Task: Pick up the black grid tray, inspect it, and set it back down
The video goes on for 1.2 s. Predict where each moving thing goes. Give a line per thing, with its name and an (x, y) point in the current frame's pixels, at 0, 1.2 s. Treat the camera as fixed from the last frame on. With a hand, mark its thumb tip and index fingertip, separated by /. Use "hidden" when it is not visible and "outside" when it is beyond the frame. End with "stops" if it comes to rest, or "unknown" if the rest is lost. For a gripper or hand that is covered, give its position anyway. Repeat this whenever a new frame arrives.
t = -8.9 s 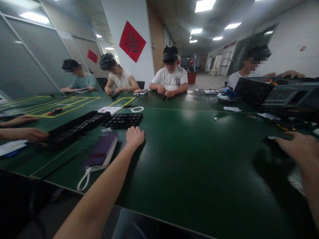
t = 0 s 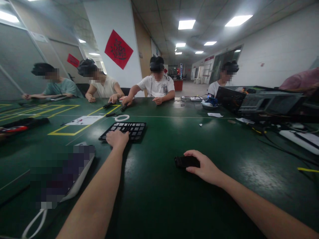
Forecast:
black computer mouse: (187, 161) (254, 146)
left hand: (128, 132)/(118, 134) (147, 129)/(146, 130)
right hand: (188, 169)/(184, 156) (255, 139)/(268, 139)

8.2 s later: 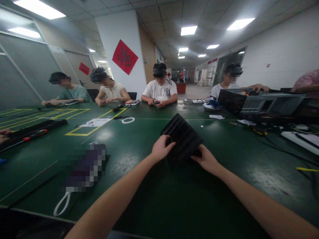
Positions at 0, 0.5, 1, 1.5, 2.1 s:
black grid tray: (181, 140) (129, 129) (129, 132) (128, 133) (141, 130)
black computer mouse: hidden (193, 151) (226, 137) (249, 146) (238, 145)
left hand: (173, 143)/(170, 138) (132, 131)/(125, 133) (131, 135)/(126, 135) (131, 135)/(125, 135) (142, 132)/(137, 132)
right hand: (191, 155)/(188, 146) (193, 156)/(190, 146) (223, 141)/(224, 134) (248, 141)/(259, 143) (233, 145)/(240, 144)

